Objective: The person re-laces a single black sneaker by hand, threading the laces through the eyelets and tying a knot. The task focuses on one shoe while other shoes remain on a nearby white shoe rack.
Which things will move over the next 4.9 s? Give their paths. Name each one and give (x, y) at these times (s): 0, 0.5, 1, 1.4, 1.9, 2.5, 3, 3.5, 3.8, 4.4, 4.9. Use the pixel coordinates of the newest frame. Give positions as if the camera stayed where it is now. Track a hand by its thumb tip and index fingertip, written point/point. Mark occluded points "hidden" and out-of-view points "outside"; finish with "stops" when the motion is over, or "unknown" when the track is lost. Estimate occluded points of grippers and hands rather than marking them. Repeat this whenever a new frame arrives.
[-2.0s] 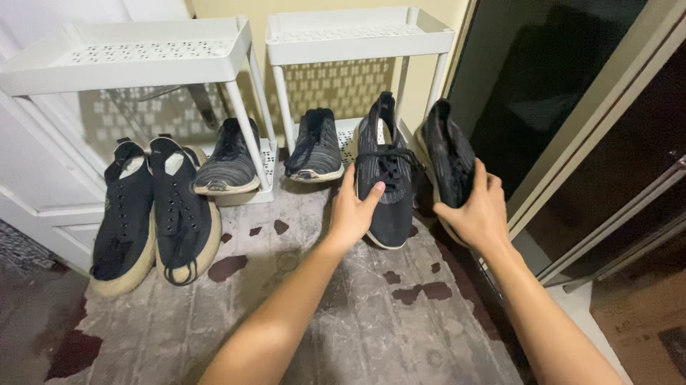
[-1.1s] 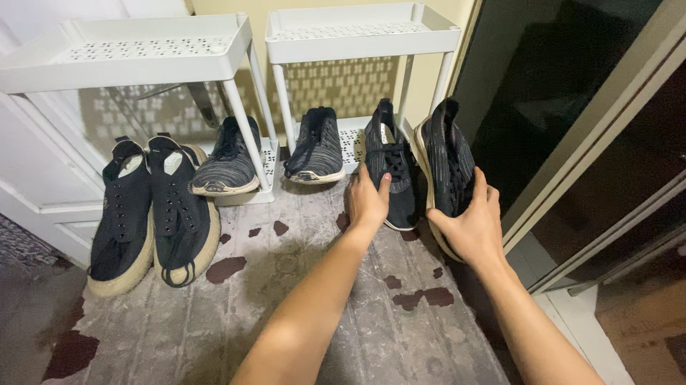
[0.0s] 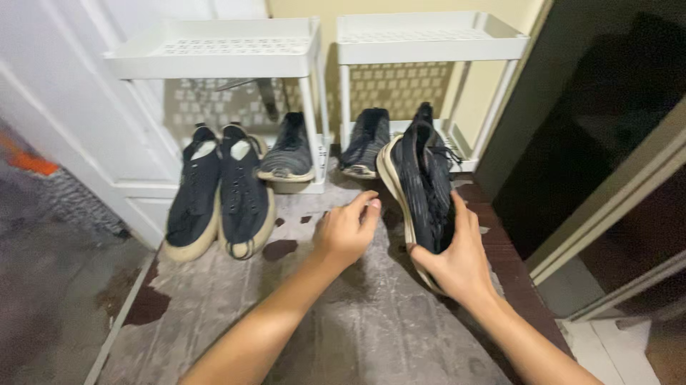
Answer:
black sneaker with tied laces: (400, 168) (372, 179) stops
black sneaker with loose laces: (421, 199) (337, 234) (323, 249) (318, 247) (317, 251) (306, 245) (294, 253) stops
black shoelace: (435, 209) (352, 238) (329, 245) (321, 247) (317, 243) (306, 245) (295, 250) (295, 247) (287, 232) (289, 234) (290, 245)
left hand: (375, 204)/(373, 195) (323, 245)/(307, 211) (315, 260)/(303, 226) (307, 251)/(297, 231) (290, 248)/(289, 242) (287, 239)/(281, 227) (278, 252)/(285, 228) (275, 245)/(275, 239) (239, 229)/(241, 224) (150, 209)/(157, 208) (242, 228)/(232, 199)
right hand: (412, 249)/(458, 192) (335, 281)/(373, 218) (308, 290)/(354, 230) (298, 287)/(344, 224) (326, 235)/(337, 224) (309, 251)/(311, 243) (302, 250)/(307, 242) (318, 235)/(319, 247) (341, 213)/(346, 225) (381, 186)/(387, 206) (323, 233)/(314, 240)

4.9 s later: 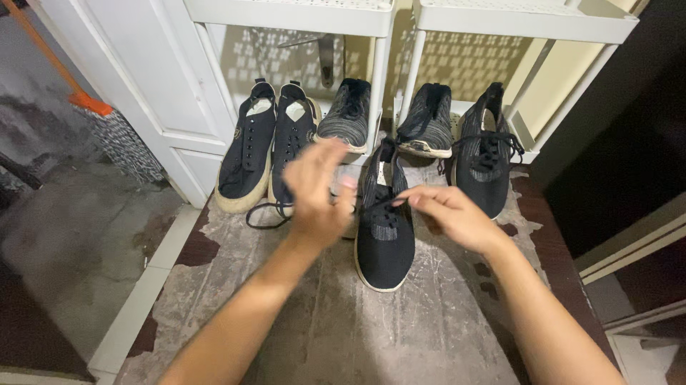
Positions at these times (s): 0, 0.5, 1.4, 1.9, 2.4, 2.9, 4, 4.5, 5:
black shoelace: (375, 207) (377, 209) (385, 208) (385, 207) (388, 211) (387, 210) (386, 209) (388, 210) (398, 208)
left hand: (346, 179)/(342, 149) (382, 206)/(376, 202) (381, 204)/(385, 208) (392, 229)/(393, 219) (395, 227)/(397, 221) (396, 225)/(397, 220) (356, 190)/(360, 191) (386, 207)/(388, 203) (384, 218)/(383, 215)
right hand: (414, 201)/(399, 207) (410, 202)/(403, 203) (426, 184)/(421, 191) (432, 200)/(426, 197) (412, 240)/(418, 238) (409, 236)/(416, 234) (410, 221)/(411, 209) (397, 222)/(398, 211) (491, 174)/(477, 184)

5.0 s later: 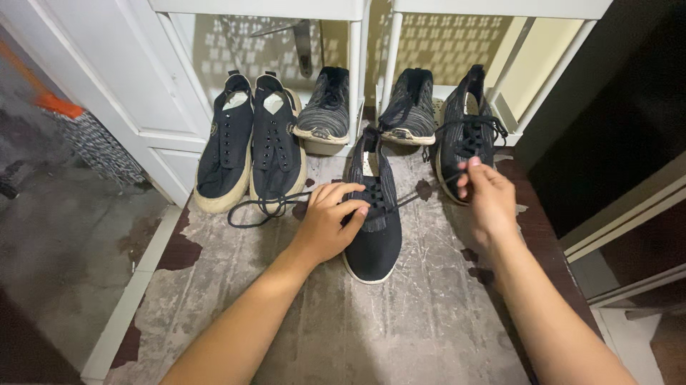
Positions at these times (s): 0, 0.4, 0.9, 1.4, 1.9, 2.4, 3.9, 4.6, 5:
left hand: (365, 210)/(365, 207) (364, 210)/(364, 209) (368, 220)/(364, 213) (369, 220)/(365, 214) (365, 221)/(364, 216) (369, 218)/(368, 212) (338, 205)/(339, 214) (331, 223)/(332, 227) (326, 208)/(328, 206)
right hand: (472, 159)/(459, 170) (541, 152)/(523, 161) (421, 198)/(422, 176) (426, 191)/(428, 189) (477, 171)/(480, 170) (424, 194)/(425, 176) (453, 174)/(444, 176) (475, 164)/(467, 170) (482, 166)/(472, 172)

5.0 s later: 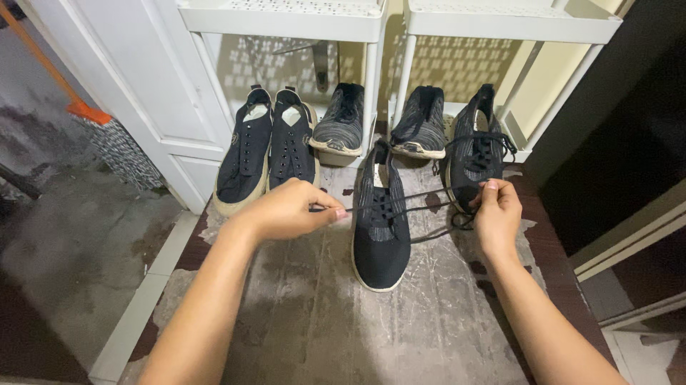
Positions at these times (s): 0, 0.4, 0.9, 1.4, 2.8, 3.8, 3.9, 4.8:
left hand: (341, 216)/(342, 214) (329, 207)/(325, 205) (375, 234)/(378, 230) (365, 216)/(362, 216) (372, 230)/(372, 220) (363, 219)/(371, 214) (364, 221)/(373, 216) (363, 213)/(365, 213)
right hand: (491, 182)/(482, 187) (488, 190)/(480, 181) (392, 234)/(391, 222) (409, 231)/(410, 225) (378, 239)/(382, 238) (379, 231)/(383, 228) stops

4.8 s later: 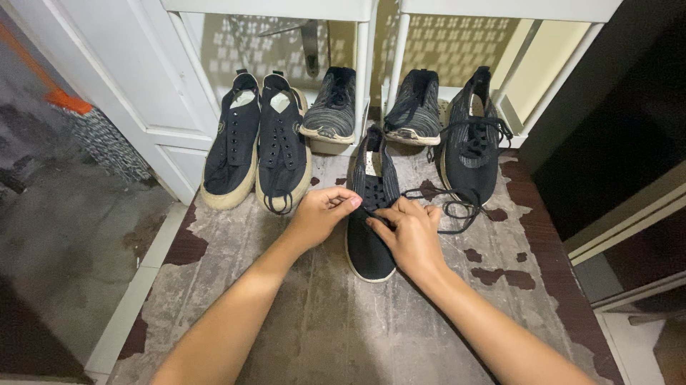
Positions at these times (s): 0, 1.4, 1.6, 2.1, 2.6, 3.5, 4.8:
black shoelace: (392, 201) (368, 201) (370, 201) (372, 199) (356, 198) (372, 197) (373, 194)
left hand: (356, 202)/(358, 202) (256, 144)/(257, 147) (331, 181)/(334, 174) (338, 202)/(334, 200) (269, 151)/(273, 152) (344, 198)/(340, 181) (276, 152)/(271, 168)
right hand: (370, 224)/(376, 216) (375, 227)/(380, 218) (373, 227)/(378, 218) (380, 226)/(391, 188) (379, 226)/(391, 189) (429, 195)/(420, 171) (447, 178)/(444, 177)

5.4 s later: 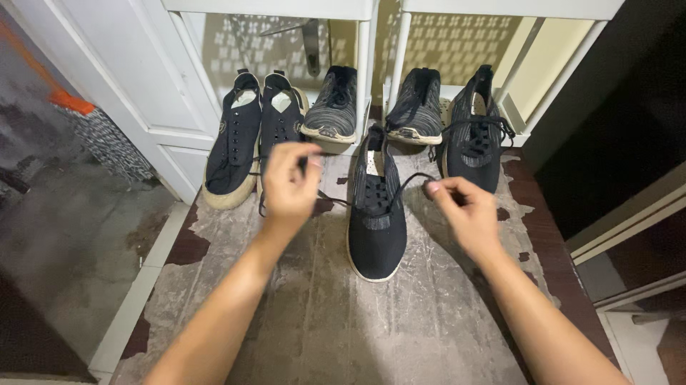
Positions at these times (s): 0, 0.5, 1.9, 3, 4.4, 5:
black shoelace: (377, 197) (381, 198) (376, 192) (383, 194) (378, 208) (397, 167)
left hand: (316, 161)/(316, 148) (359, 219)/(368, 216) (338, 168)/(336, 167) (371, 189)/(373, 186) (395, 217)/(397, 175) (342, 169)/(349, 168)
right hand: (431, 188)/(431, 188) (415, 203)/(417, 197) (425, 202)/(426, 202) (445, 182)/(434, 179) (400, 217)/(391, 211) (526, 141)/(516, 147)

